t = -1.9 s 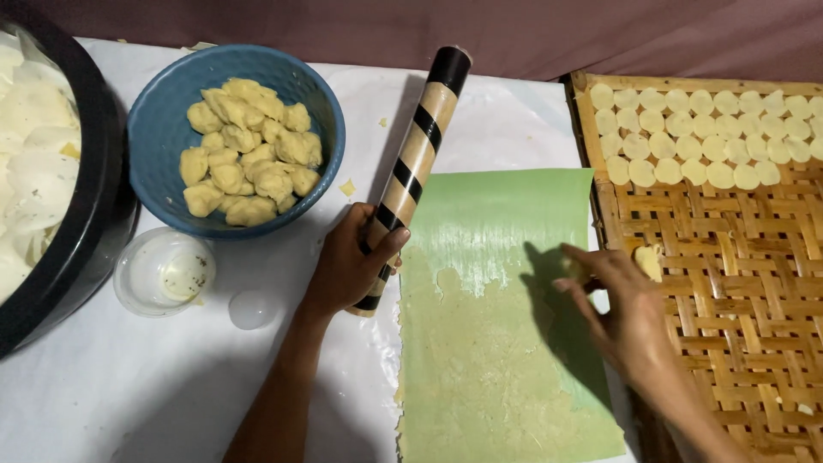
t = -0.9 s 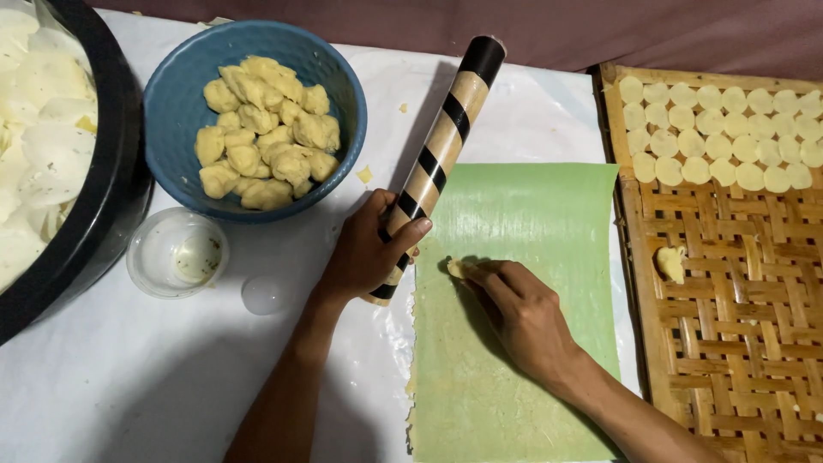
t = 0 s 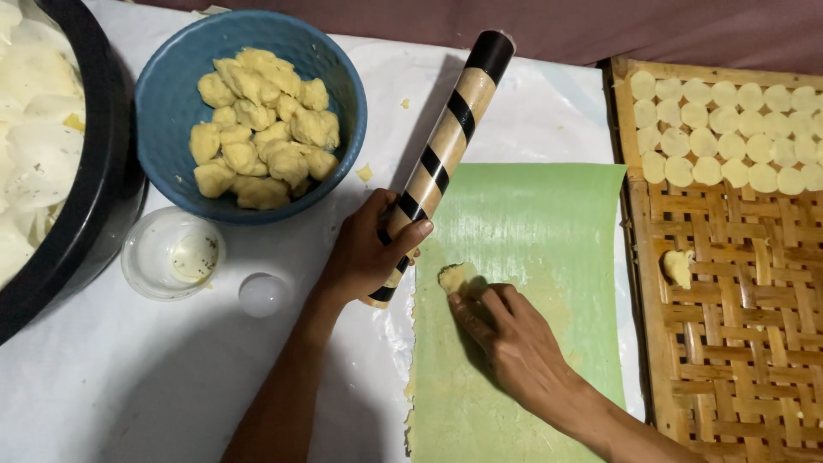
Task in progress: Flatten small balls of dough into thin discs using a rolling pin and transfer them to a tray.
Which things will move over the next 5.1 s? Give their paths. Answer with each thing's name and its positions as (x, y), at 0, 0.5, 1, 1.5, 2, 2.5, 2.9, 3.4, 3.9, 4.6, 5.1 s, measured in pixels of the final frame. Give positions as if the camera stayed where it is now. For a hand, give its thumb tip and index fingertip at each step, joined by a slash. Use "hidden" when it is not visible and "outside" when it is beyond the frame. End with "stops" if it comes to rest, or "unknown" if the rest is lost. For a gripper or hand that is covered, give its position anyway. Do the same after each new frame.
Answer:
black and tan striped rolling pin: (436, 167) (471, 231) (454, 291) (444, 301) (453, 292) (454, 307) (457, 317) (457, 294) (456, 250) (454, 287) (460, 242)
small piece of yellow dough: (453, 278) (448, 281) (442, 260) (436, 238) stops
left hand: (426, 223)/(408, 220) (425, 290)/(409, 248) (419, 321)/(425, 277) (399, 318)/(421, 293) (432, 308)/(421, 241) (429, 330)/(406, 271) (436, 364)/(406, 298) (440, 308)/(412, 256) (444, 216)/(410, 155) (422, 303)/(414, 267) (439, 260)/(425, 211)
right hand: (463, 322)/(456, 290) (475, 334)/(458, 317) (497, 334)/(489, 289) (479, 314)/(479, 271) (472, 297)/(477, 238) (476, 321)/(480, 263) (476, 348)/(485, 289) (466, 308)/(483, 250) (467, 209)/(478, 155) (459, 309)/(469, 263) (458, 249)/(461, 207)

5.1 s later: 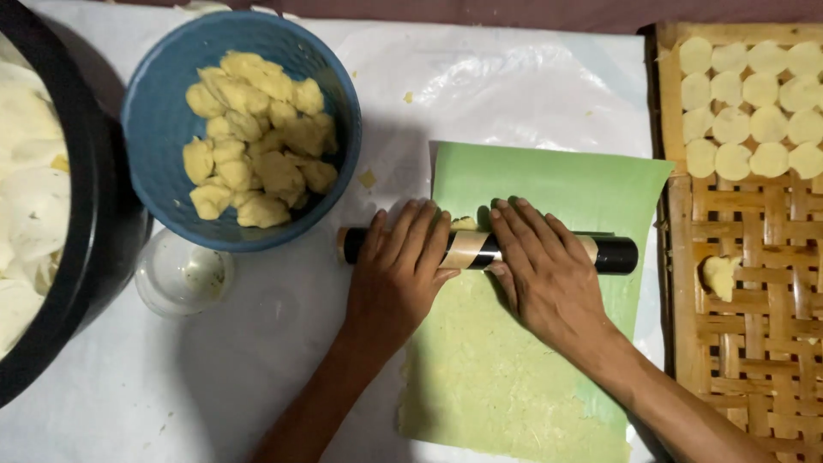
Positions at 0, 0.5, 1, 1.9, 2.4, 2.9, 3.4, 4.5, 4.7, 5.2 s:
black and tan striped rolling pin: (487, 251) (490, 256) (494, 303) (494, 250) (490, 233) (491, 241) (493, 224) (480, 267) (483, 296) (483, 288)
green rolling sheet: (531, 300) (531, 300) (531, 300) (531, 300) (531, 300) (531, 300) (531, 320) (531, 334) stops
left hand: (464, 269)/(448, 216) (477, 227)/(442, 165) (473, 310)/(445, 256) (446, 260)/(448, 220) (459, 211)/(439, 167) (457, 248)/(435, 192) (448, 255)/(437, 195) (447, 246)/(410, 193) (450, 312)/(422, 262) (453, 280)/(418, 224)
right hand: (485, 260)/(489, 211) (490, 226)/(499, 163) (505, 297)/(510, 240) (500, 270)/(509, 221) (483, 237)/(496, 180) (490, 254)/(496, 194) (507, 177)/(506, 151) (485, 247)/(493, 184) (491, 310)/(501, 253) (479, 285)/(493, 220)

